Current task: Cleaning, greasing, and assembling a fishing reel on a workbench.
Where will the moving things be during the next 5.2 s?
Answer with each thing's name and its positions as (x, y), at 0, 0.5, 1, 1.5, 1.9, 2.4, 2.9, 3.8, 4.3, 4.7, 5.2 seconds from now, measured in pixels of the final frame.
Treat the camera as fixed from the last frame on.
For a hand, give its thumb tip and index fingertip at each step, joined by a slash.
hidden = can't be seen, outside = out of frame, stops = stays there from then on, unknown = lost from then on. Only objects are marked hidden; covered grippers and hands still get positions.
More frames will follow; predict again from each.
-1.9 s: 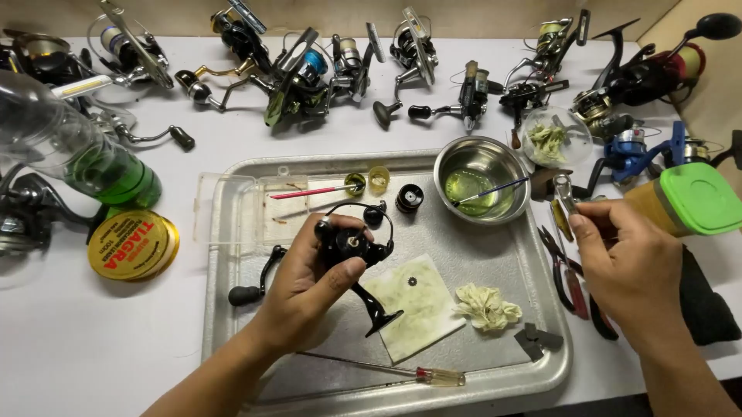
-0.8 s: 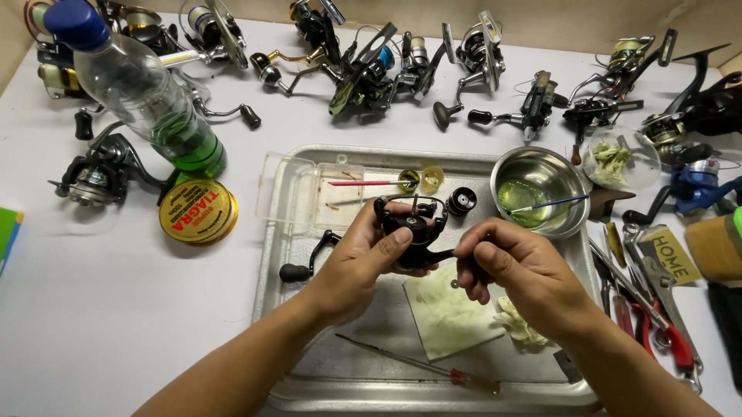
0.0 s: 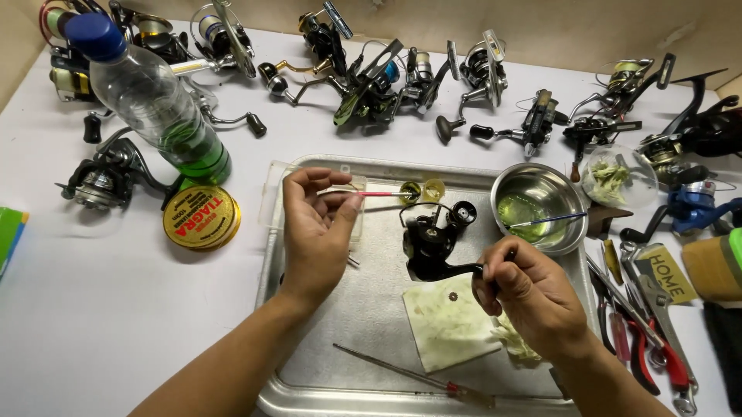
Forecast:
black spinning reel body: (431, 246) (441, 246) (455, 249) (474, 243) (485, 239) (490, 239) (484, 242) (467, 245) (466, 244) (463, 241) (470, 237)
black reel crank handle: (351, 261) (351, 261) (351, 261) (351, 261) (330, 253) (342, 249) (375, 228) (383, 228) (403, 264) (408, 267) (411, 266)
left hand: (358, 198)/(332, 176) (333, 235)/(329, 253) (278, 181)/(311, 212) (293, 205)/(288, 198) (324, 268)/(309, 244) (333, 262)/(341, 233) (364, 205)/(373, 190) (392, 239)/(385, 225) (421, 271)/(412, 256) stops
right hand: (504, 268)/(490, 280) (522, 253)/(502, 267) (528, 253)/(516, 266) (556, 258)/(538, 271) (563, 255)/(548, 268) (570, 255)/(552, 268) (562, 257)/(547, 272) (539, 249)/(525, 266) (535, 246)/(519, 263) (523, 261)/(505, 273) (497, 299)/(478, 303)

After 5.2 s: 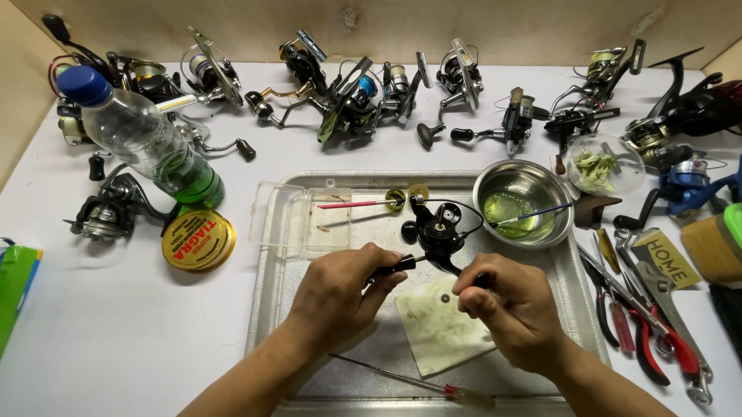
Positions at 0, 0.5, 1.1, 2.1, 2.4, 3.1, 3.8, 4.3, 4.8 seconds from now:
black spinning reel body: (441, 237) (436, 233) (429, 241) (428, 237) (424, 245) (371, 219) (320, 190) (353, 220) (374, 236)
black reel crank handle: (386, 270) (376, 259) (387, 266) (380, 265) (379, 265) (362, 267) (354, 253) (376, 275) (381, 282)
small handle screw cap: (418, 223) (418, 223) (418, 223) (418, 223) (418, 223) (418, 223) (418, 223) (430, 227) (444, 232)
left hand: (403, 275)/(391, 264) (398, 268)/(388, 256) (407, 278)/(393, 261) (404, 278)/(390, 265) (404, 276)/(409, 255) (352, 232)/(362, 228) (321, 220)/(332, 214) (347, 248)/(366, 227) (361, 245)/(382, 229)
right hand: (468, 295)/(455, 301) (467, 301)/(456, 302) (455, 312)/(448, 307) (454, 311)/(447, 306) (429, 335)/(433, 317) (453, 316)/(446, 287) (504, 284)/(499, 269) (435, 209)/(438, 222) (442, 245)/(449, 231)

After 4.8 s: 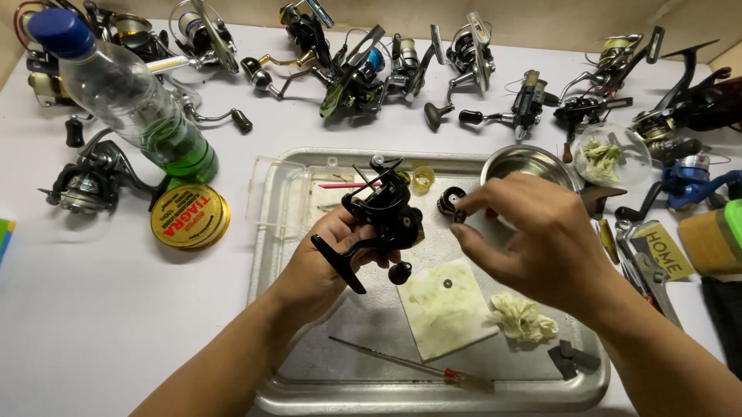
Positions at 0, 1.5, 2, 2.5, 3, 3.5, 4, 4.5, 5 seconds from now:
black spinning reel body: (386, 218) (421, 242) (424, 241) (421, 267) (419, 273) (422, 273) (441, 252) (431, 261) (428, 269)
black reel crank handle: (394, 265) (389, 274) (381, 282) hidden hidden hidden (394, 309) (394, 293) hidden
small handle screw cap: (459, 215) (454, 258) (448, 251) (449, 266) hidden hidden hidden (461, 261) (460, 273)
left hand: (373, 227)/(393, 211) (399, 254)/(405, 253) (398, 254)/(399, 252) (425, 293)/(425, 262) (417, 292)/(425, 270) (415, 297)/(420, 274) (413, 284)/(450, 255) (417, 277)/(442, 244) (413, 284)/(438, 265)
right hand: (457, 229)/(465, 215) (450, 269)/(459, 257) (445, 264)/(451, 242) (441, 276)/(445, 259) (443, 281)/(444, 265) (448, 284)/(451, 278) (467, 259)/(456, 250) (456, 261)/(450, 246) (456, 280)/(455, 262)

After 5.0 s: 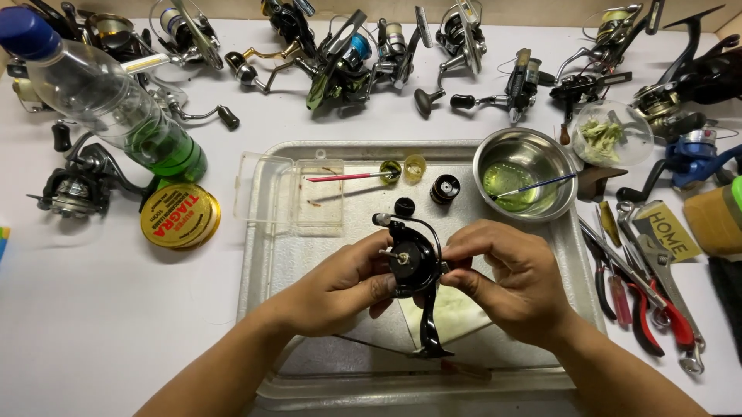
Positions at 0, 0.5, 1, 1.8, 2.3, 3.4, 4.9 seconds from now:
black spinning reel body: (414, 263) (416, 260) (419, 266) (416, 257) (415, 259) (417, 260) (416, 248)
left hand: (398, 279)/(425, 259) (400, 278)/(428, 257) (403, 280)/(433, 259) (398, 275)/(430, 257) (394, 278)/(422, 262) (397, 277)/(426, 259) (404, 272)/(410, 231)
right hand: (442, 274)/(440, 254) (440, 272)/(441, 266) (440, 267)/(444, 268) (438, 270)/(442, 261) (436, 273)/(447, 271) (443, 265)/(443, 260) (437, 256)/(439, 258)

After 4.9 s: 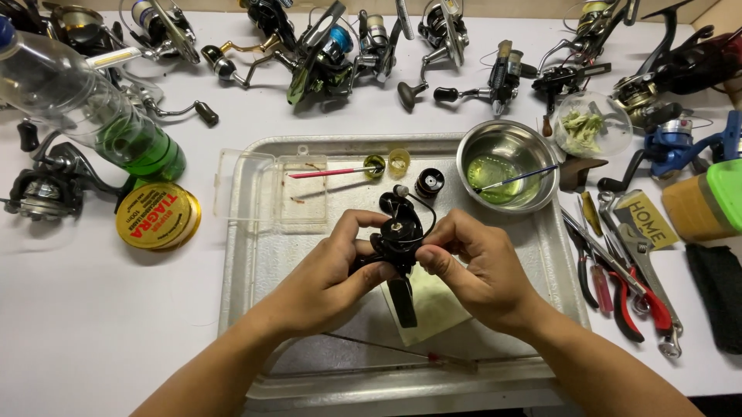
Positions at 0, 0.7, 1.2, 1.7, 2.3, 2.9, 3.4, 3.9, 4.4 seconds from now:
black spinning reel body: (400, 242) (398, 240) (391, 235) (397, 242) (403, 238) (391, 230) (395, 236) (396, 240) (385, 232)
black reel crank handle: (362, 264) (354, 259) (353, 257) (356, 267) (350, 290) (342, 297) (358, 311) (346, 308) (350, 301)
left hand: (389, 267)/(395, 225) (385, 260)/(384, 224) (382, 255)/(390, 197) (388, 258)/(402, 201) (365, 263)/(390, 216) (361, 265)/(388, 212) (378, 271)/(398, 222) (383, 279)/(406, 220) (375, 257)/(394, 235)
right hand: (422, 249)/(424, 251) (417, 262)/(428, 258) (422, 254)/(416, 238) (423, 245)/(420, 249) (421, 246)/(421, 239) (407, 270)/(405, 232) (406, 263)/(401, 227) (406, 264)/(404, 229) (417, 267)/(400, 240)

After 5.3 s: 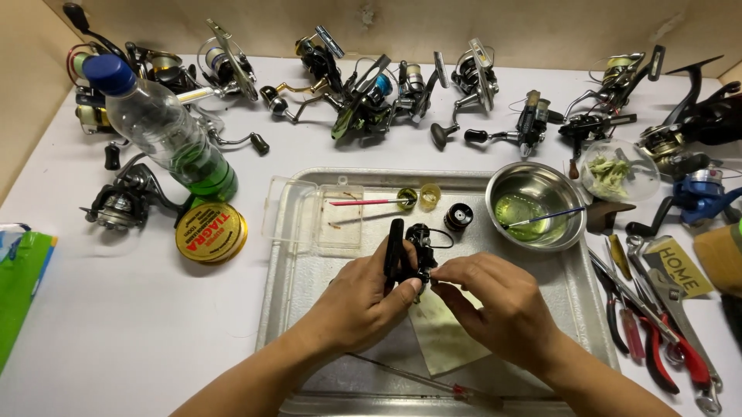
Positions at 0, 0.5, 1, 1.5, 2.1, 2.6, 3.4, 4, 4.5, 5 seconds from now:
black spinning reel body: (412, 257) (416, 253) (423, 260) (419, 259) (426, 266) (422, 261) (427, 262) stops
small handle screw cap: (431, 276) (438, 275) (442, 276) (439, 280) (440, 277) (441, 275) (446, 276) stops
left hand: (418, 280)/(417, 274) (423, 285)/(419, 276) (414, 299)/(425, 278) (421, 293)/(417, 274) (422, 299)/(428, 285) (430, 296)/(425, 281) (430, 302)/(432, 283) stops
right hand: (437, 285)/(433, 275) (439, 284)/(447, 273) (446, 280)/(447, 284) (440, 289)/(443, 279) (448, 282)/(452, 289) (440, 289)/(455, 283) (446, 286)/(454, 270) (449, 285)/(457, 273) (446, 290)/(456, 269) (446, 285)/(461, 277)

